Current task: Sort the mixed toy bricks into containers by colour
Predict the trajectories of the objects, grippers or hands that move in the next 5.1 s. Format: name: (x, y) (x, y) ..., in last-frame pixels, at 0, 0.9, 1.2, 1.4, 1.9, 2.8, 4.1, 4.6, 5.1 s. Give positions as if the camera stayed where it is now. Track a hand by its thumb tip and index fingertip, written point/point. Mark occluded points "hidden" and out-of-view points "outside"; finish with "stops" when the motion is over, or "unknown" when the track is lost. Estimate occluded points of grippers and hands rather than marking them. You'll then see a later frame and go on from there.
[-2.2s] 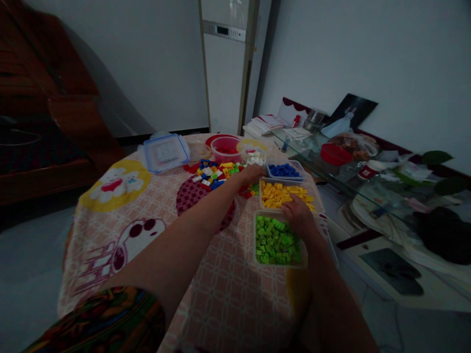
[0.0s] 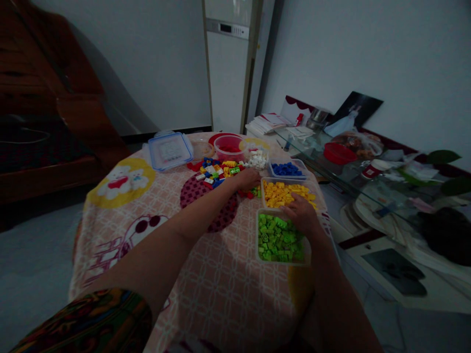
small yellow brick: hidden hidden hidden hidden (245, 202) (245, 202) (245, 202) (245, 202) (259, 205)
left hand: (259, 183)/(256, 185) (254, 199)/(253, 197) (261, 209)/(259, 207) (256, 207)/(257, 204) (254, 191)/(252, 192) (236, 183)/(236, 182) (264, 206)/(269, 203) (251, 195)/(253, 194) (260, 210)/(260, 208)
right hand: (283, 208)/(282, 215) (283, 205)/(286, 211) (283, 205)/(286, 212) (283, 205)/(286, 211) (285, 206)/(285, 210) (285, 206)/(285, 210) (286, 206)/(285, 210) (282, 208)/(278, 210) (260, 237)/(265, 239)

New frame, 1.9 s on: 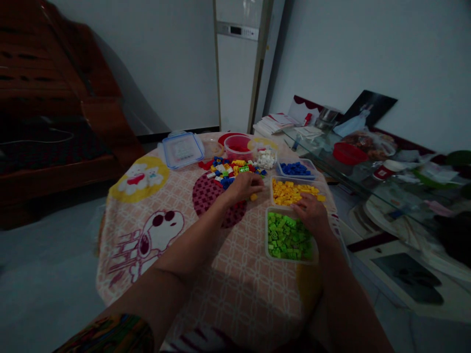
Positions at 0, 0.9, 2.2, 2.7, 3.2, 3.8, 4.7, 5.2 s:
small yellow brick: (254, 197) (254, 197) (254, 197) (254, 197) (269, 203) (270, 200) (272, 196) hidden
left hand: (263, 189)/(261, 190) (245, 182)/(245, 180) (273, 204)/(277, 201) (260, 193)/(262, 192) (269, 209)/(269, 206) (269, 209)/(268, 208) (270, 204)/(271, 204) (281, 211)/(279, 209)
right hand: (293, 205)/(293, 209) (293, 205)/(293, 209) (294, 205)/(293, 209) (291, 207)/(287, 209) (269, 235)/(273, 237) (298, 213)/(298, 219) (291, 220)/(290, 226) (289, 210)/(288, 214)

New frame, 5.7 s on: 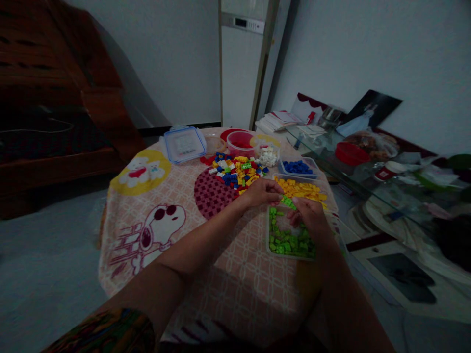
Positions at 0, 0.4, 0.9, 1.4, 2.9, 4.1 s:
long green brick: (288, 203) (290, 194) (296, 191) (288, 225) stops
left hand: (282, 199)/(283, 195) (282, 194)/(285, 194) (279, 192)/(284, 189) (272, 190)/(278, 186) (255, 197)/(254, 197) (251, 206)/(256, 201)
right hand: (293, 197)/(291, 211) (293, 198)/(292, 193) (301, 198)/(299, 191) (292, 209)/(289, 212) (299, 204)/(294, 208) (298, 203)/(294, 209)

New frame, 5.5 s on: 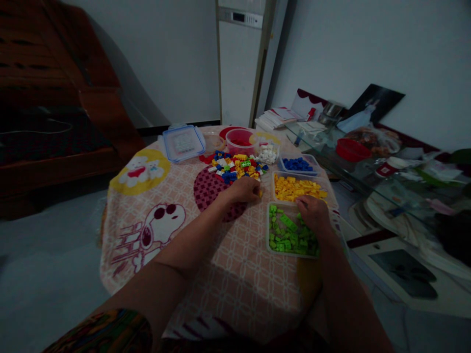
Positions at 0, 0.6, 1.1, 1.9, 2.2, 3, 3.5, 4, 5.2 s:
left hand: (256, 198)/(256, 196) (285, 218)/(287, 214) (242, 176)/(245, 174) (242, 175)/(245, 175) (259, 183)/(261, 184) (251, 184)/(253, 183) (250, 188)/(250, 187) (270, 193)/(271, 194) (245, 198)/(249, 198)

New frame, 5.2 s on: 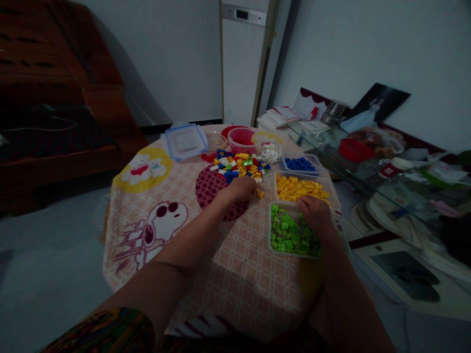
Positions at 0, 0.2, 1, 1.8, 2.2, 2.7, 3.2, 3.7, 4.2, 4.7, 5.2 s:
small yellow brick: (260, 194) (260, 194) hidden (266, 191) (276, 186) hidden hidden hidden hidden hidden hidden
left hand: (247, 197)/(250, 197) (254, 192)/(257, 193) (281, 204)/(285, 204) (263, 194)/(266, 196) (274, 190)/(278, 183) (259, 176)/(265, 170) (254, 186)/(257, 184) (254, 189)/(257, 190) (253, 189)/(257, 189) (275, 190)/(282, 184) (251, 179)/(255, 177)

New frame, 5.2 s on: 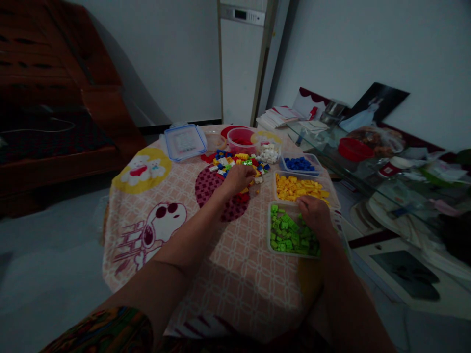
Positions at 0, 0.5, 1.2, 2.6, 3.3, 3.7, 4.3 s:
left hand: (250, 179)/(255, 177) (247, 191)/(248, 188) (278, 190)/(281, 186) (263, 192)/(267, 192) (265, 184)/(271, 178) (246, 179)/(247, 178) (256, 178)/(259, 176)

